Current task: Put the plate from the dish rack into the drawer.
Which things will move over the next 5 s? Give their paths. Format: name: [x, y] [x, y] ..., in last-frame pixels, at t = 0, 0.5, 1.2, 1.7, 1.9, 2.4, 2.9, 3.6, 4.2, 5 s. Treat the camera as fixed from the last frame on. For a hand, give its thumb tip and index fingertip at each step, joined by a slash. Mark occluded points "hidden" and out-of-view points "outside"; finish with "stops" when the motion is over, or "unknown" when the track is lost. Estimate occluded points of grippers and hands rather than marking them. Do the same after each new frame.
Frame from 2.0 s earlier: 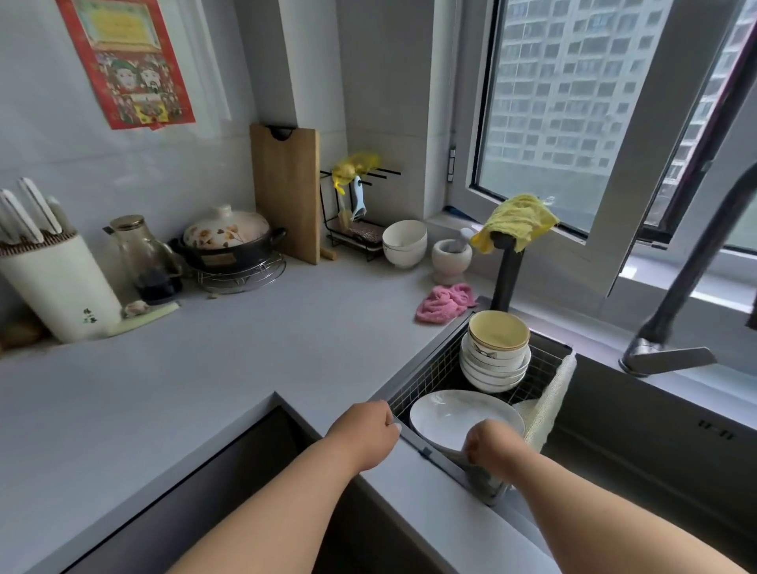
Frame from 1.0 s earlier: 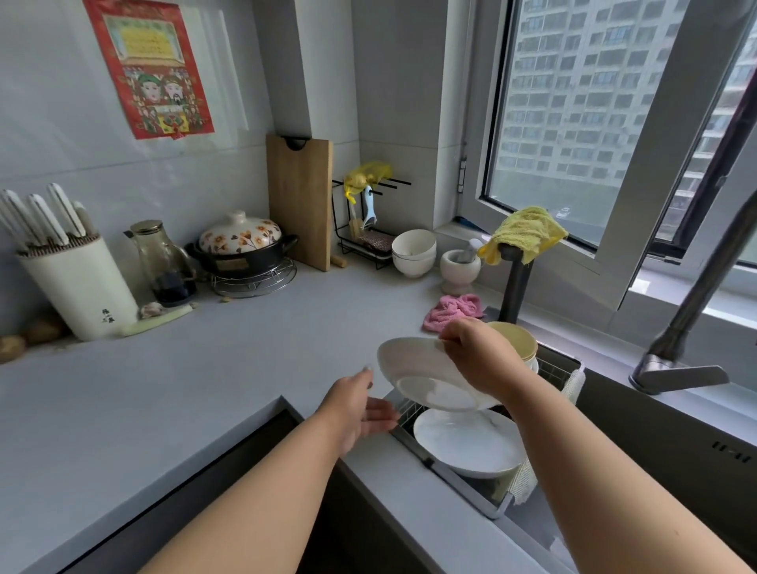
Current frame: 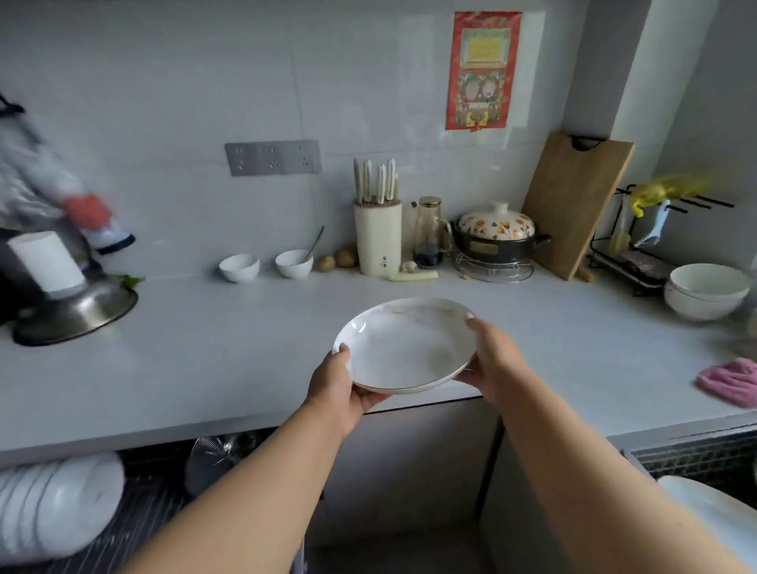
white gold-rimmed plate: [407, 344] [184, 384] outside [37, 555] [46, 550] [48, 533] [48, 533] [52, 529] [54, 522] [50, 502]
left hand: [348, 345]/[361, 346] [102, 408]/[119, 411] outside outside outside outside outside outside outside outside
right hand: [464, 319]/[454, 327] [240, 347]/[227, 351] [39, 441]/[43, 458] [42, 491]/[66, 507] [54, 506]/[74, 509] [37, 487]/[81, 490] [54, 495]/[85, 475] [41, 498]/[71, 472] [44, 497]/[79, 471] outside

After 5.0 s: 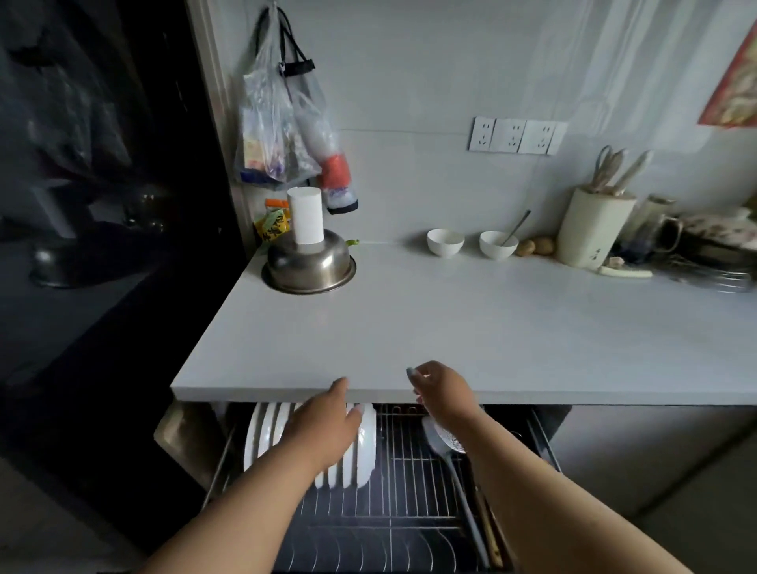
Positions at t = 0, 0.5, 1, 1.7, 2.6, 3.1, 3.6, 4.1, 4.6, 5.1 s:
white gold-rimmed plate: hidden hidden outside outside outside outside outside outside [661, 409] [541, 470]
left hand: [360, 398]/[347, 367] [592, 377]/[565, 351] outside outside outside outside outside outside [598, 419]/[598, 419] [466, 446]/[429, 450]
right hand: [407, 367]/[409, 377] [634, 366]/[628, 385] outside outside outside outside outside outside [729, 359]/[689, 367] [570, 406]/[568, 419]

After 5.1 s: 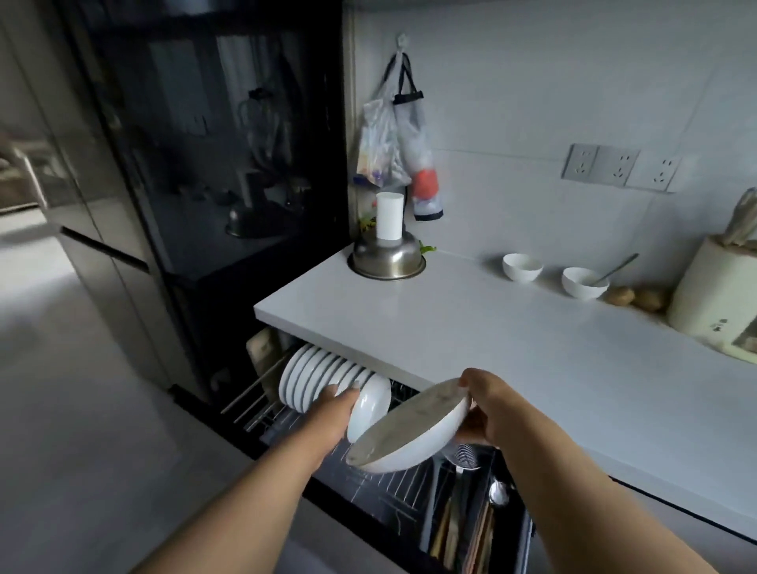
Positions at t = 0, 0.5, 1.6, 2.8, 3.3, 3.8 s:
white gold-rimmed plate: [410, 427] [386, 434] [371, 426] [369, 415] stops
left hand: [355, 381]/[342, 384] [317, 374]/[306, 375] [283, 394]/[269, 377] [300, 399]/[289, 374] [294, 387]/[286, 365] [330, 365]/[329, 347]
right hand: [460, 389]/[452, 399] [412, 406]/[407, 422] [386, 399]/[397, 403] [369, 388]/[383, 382] [340, 372]/[360, 374] [387, 343]/[391, 359]

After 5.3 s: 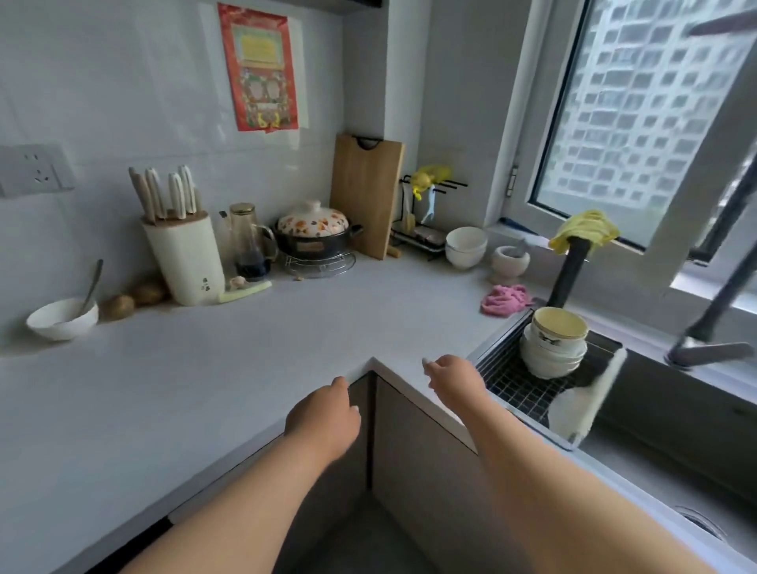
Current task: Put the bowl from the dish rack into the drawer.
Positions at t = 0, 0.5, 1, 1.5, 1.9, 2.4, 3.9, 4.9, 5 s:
yellow patterned bowl: [559, 325] [559, 325] [571, 320] [564, 321] [521, 296] [411, 315] outside outside outside
left hand: [352, 396]/[344, 386] [440, 355]/[435, 341] [482, 337]/[475, 329] [484, 340]/[475, 330] [469, 327]/[459, 327] [376, 322]/[383, 338] unknown
right hand: [425, 360]/[429, 380] [540, 327]/[543, 348] [560, 331]/[568, 334] [582, 322]/[576, 320] [528, 294]/[532, 296] [429, 314]/[430, 319] outside unknown

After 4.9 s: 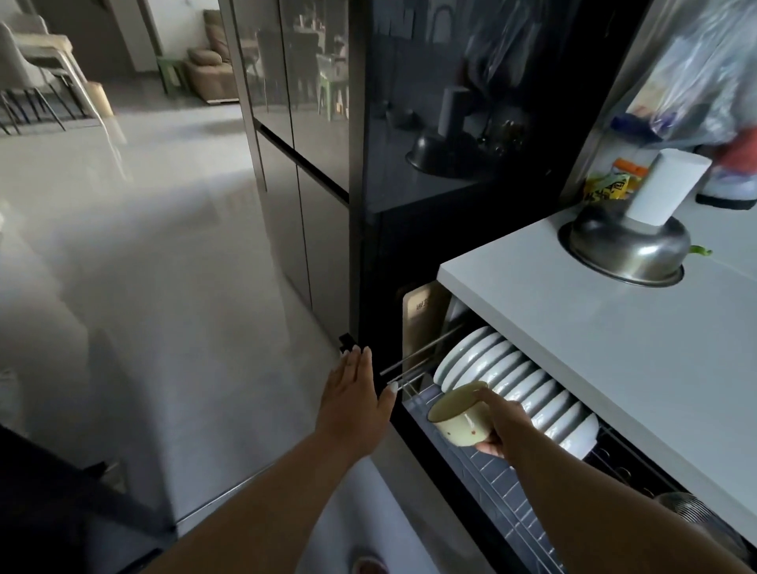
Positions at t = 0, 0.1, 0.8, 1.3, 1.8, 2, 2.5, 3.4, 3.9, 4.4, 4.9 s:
yellow patterned bowl: [462, 414] [454, 414] [419, 414] [402, 406] [409, 406] stops
left hand: [390, 376]/[363, 340] [389, 369]/[362, 333] [387, 350]/[368, 320] [386, 348]/[367, 316] [391, 333]/[371, 305] [404, 314]/[385, 289] [497, 331]/[475, 288] outside unknown
right hand: [474, 391]/[479, 411] [465, 389]/[472, 409] [410, 395]/[427, 410] [401, 389]/[423, 401] [421, 350]/[422, 361] [438, 308]/[439, 325] [560, 304]/[565, 314] unknown

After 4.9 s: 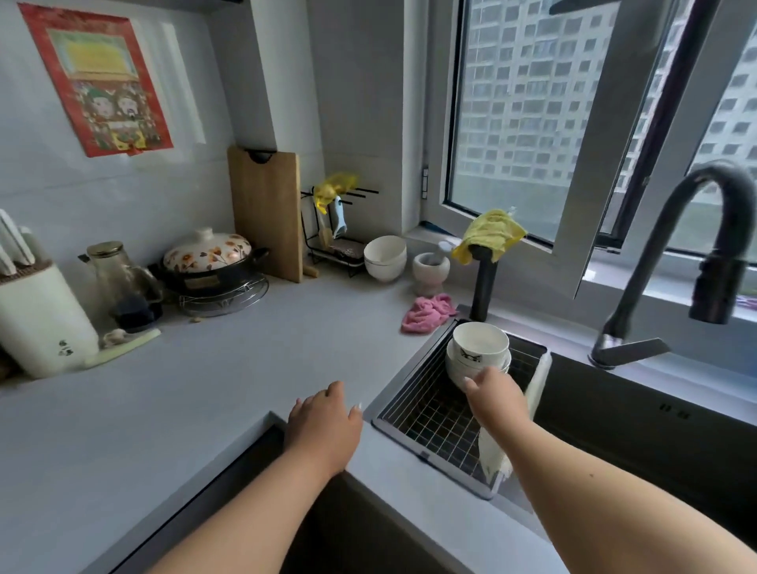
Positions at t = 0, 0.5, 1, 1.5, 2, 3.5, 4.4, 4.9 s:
white bowl with black cartoon print: [480, 344] [487, 335] [491, 322] [375, 316] [196, 445] hidden hidden hidden
left hand: [356, 398]/[339, 381] [380, 383]/[365, 378] [376, 403]/[357, 404] [322, 356]/[325, 370] [171, 471]/[191, 462] unknown
right hand: [467, 375]/[476, 384] [474, 358]/[483, 349] [495, 340]/[492, 337] [378, 343]/[390, 332] [220, 414]/[223, 393] unknown

